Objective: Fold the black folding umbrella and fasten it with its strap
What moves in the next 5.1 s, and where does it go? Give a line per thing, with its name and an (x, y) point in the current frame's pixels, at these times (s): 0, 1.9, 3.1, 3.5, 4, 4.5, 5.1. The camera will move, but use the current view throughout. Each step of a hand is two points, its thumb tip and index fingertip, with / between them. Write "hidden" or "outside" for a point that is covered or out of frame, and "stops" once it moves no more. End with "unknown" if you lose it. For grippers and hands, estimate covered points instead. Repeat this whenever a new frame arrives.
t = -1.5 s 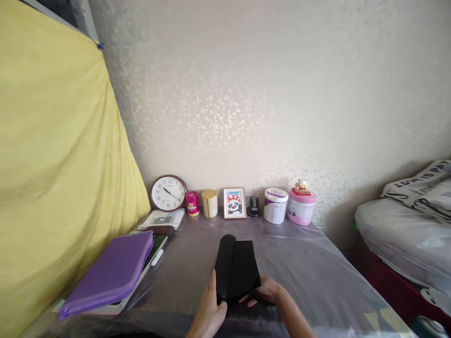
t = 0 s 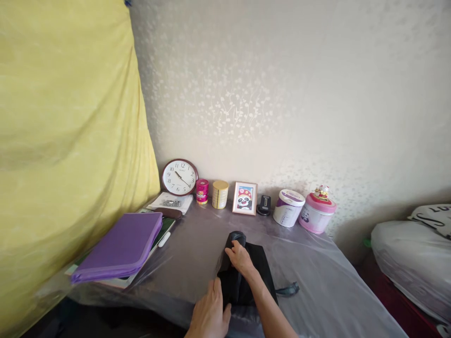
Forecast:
left hand: (223, 302)/(220, 279) (223, 313)/(230, 269) (227, 314)/(229, 281) (224, 306)/(223, 276) (235, 298)/(234, 274) (228, 299)/(232, 270) (230, 296)/(232, 268)

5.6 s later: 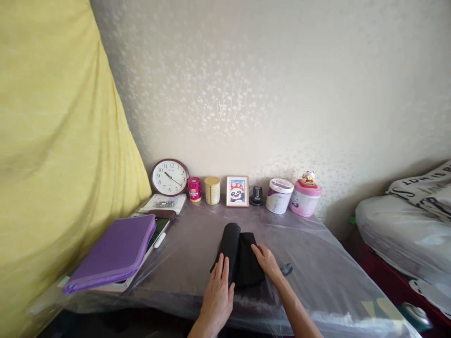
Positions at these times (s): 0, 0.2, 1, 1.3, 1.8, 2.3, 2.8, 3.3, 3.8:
left hand: (228, 283)/(228, 258) (228, 291)/(227, 259) (220, 293)/(222, 267) (221, 291)/(219, 266) (222, 292)/(220, 259) (229, 286)/(232, 268) (229, 280)/(229, 263) (226, 283)/(226, 262) (226, 286)/(222, 260)
right hand: (253, 245)/(252, 252) (249, 243)/(247, 246) (225, 239)/(227, 235) (222, 241)/(220, 242) (221, 244)/(218, 251) (221, 244)/(218, 252) (218, 248)/(216, 253) (222, 253)/(216, 254) (225, 235)/(220, 235)

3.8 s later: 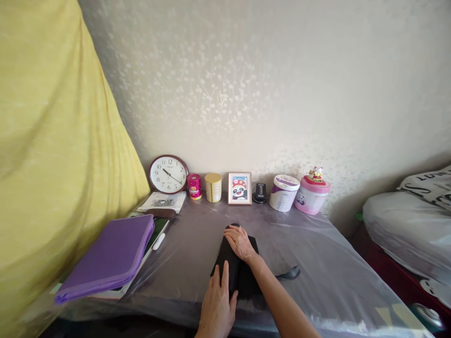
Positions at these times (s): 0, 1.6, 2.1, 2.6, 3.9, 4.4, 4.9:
left hand: (230, 292)/(225, 263) (228, 288)/(227, 266) (231, 290)/(225, 261) (230, 296)/(221, 262) (231, 298)/(221, 264) (231, 298)/(221, 264) (224, 292)/(218, 273)

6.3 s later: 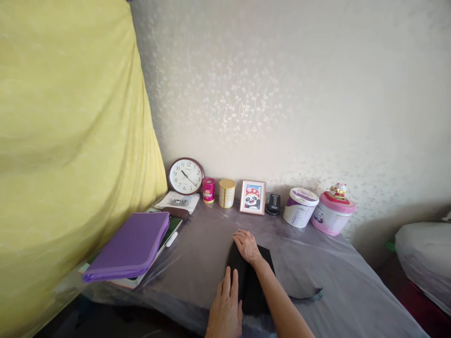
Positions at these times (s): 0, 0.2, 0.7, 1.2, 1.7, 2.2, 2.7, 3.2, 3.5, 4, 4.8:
left hand: (234, 303)/(235, 271) (233, 302)/(236, 272) (231, 316)/(234, 272) (229, 318)/(230, 273) (230, 322)/(229, 278) (229, 319)/(229, 278) (230, 310)/(224, 269) (230, 311)/(226, 276) stops
right hand: (236, 238)/(231, 239) (244, 234)/(241, 231) (276, 264)/(272, 266) unknown

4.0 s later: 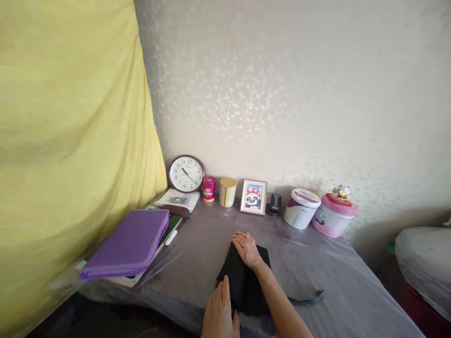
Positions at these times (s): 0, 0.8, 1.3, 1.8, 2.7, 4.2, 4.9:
left hand: (228, 316)/(225, 278) (227, 314)/(225, 278) (228, 313)/(225, 278) (229, 313)/(226, 278) (228, 313)/(225, 279) (232, 309)/(241, 281) (225, 311)/(234, 277)
right hand: (236, 241)/(230, 241) (272, 249)/(267, 246) (271, 267)/(266, 269) (268, 265)/(264, 271) (243, 255)/(243, 248) (222, 260)/(222, 270) (230, 253)/(225, 255)

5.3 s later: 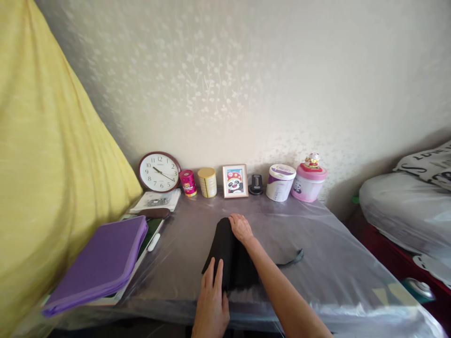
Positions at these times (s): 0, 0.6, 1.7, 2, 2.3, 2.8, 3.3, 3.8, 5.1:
left hand: (217, 293)/(222, 261) (219, 291)/(221, 260) (219, 292)/(218, 260) (219, 292)/(217, 259) (218, 292)/(216, 259) (218, 293)/(218, 261) (218, 292)/(209, 258) (217, 291)/(215, 264) (216, 291)/(211, 264)
right hand: (231, 219)/(228, 217) (246, 234)/(243, 234) (235, 234)/(236, 230) (239, 231)/(239, 235) (243, 232)/(241, 236) (227, 228)/(227, 224) (218, 233)/(223, 222) (220, 249)/(213, 246) (233, 234)/(232, 234)

